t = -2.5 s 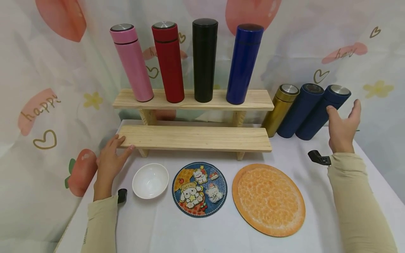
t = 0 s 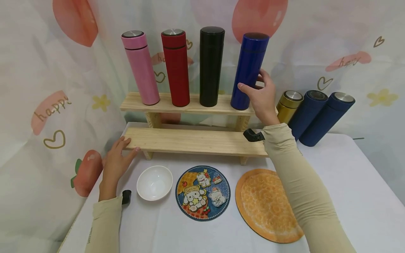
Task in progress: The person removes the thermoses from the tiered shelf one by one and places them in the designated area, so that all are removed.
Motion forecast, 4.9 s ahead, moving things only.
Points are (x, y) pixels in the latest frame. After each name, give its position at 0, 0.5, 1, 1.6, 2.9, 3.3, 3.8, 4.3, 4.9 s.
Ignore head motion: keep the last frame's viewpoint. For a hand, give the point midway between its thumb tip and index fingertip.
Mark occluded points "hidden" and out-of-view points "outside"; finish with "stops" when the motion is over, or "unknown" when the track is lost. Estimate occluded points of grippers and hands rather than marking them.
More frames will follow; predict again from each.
glossy royal blue thermos: (249, 71) (256, 71) (271, 77) (289, 88) (305, 113) (304, 119) (295, 127) stops
right hand: (254, 75) (260, 76) (274, 84) (290, 95) (306, 119) (306, 124) (299, 130) stops

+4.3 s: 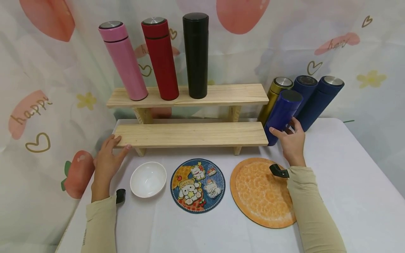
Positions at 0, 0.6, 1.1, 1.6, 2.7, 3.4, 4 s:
right hand: (288, 121) (288, 120) (301, 112) (308, 106) (271, 109) (242, 93) (219, 75)

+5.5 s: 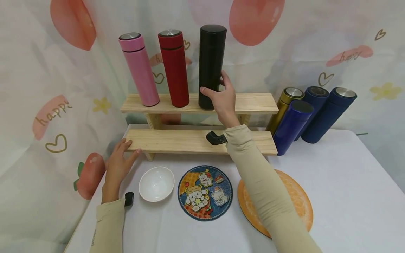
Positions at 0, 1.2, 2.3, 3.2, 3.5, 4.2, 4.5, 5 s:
black thermos: (211, 67) (228, 83) (256, 103) (290, 99) (311, 95) (337, 98) (341, 101) (336, 109)
right hand: (218, 78) (233, 96) (256, 116) (285, 114) (304, 110) (326, 112) (331, 114) (330, 117)

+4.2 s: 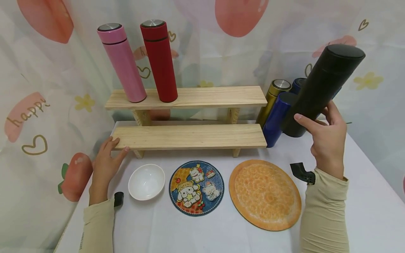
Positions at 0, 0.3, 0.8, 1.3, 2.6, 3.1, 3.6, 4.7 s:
black thermos: (321, 90) (326, 93) (321, 101) (311, 110) (302, 117) stops
right hand: (313, 104) (318, 106) (317, 109) (310, 117) (300, 126) (309, 119) (320, 111) (288, 105)

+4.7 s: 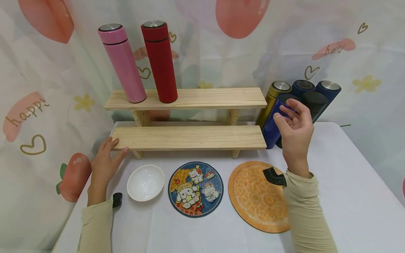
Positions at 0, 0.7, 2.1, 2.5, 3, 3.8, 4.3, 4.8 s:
red thermos: (161, 62) (161, 62) (161, 62) (161, 62) (161, 62) (162, 63) (163, 63) (174, 66)
right hand: (288, 107) (252, 114) (190, 85) (179, 76) (172, 69) (172, 73) (173, 74) (183, 78)

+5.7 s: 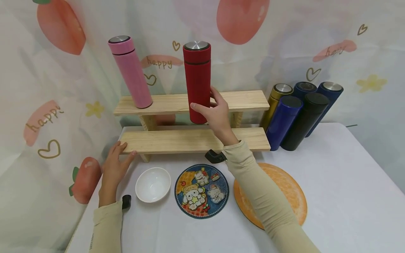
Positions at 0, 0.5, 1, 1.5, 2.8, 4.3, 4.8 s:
red thermos: (198, 83) (209, 91) (218, 100) (233, 103) (277, 98) (351, 94) (348, 105)
right hand: (205, 94) (215, 102) (225, 110) (239, 113) (276, 109) (343, 106) unknown

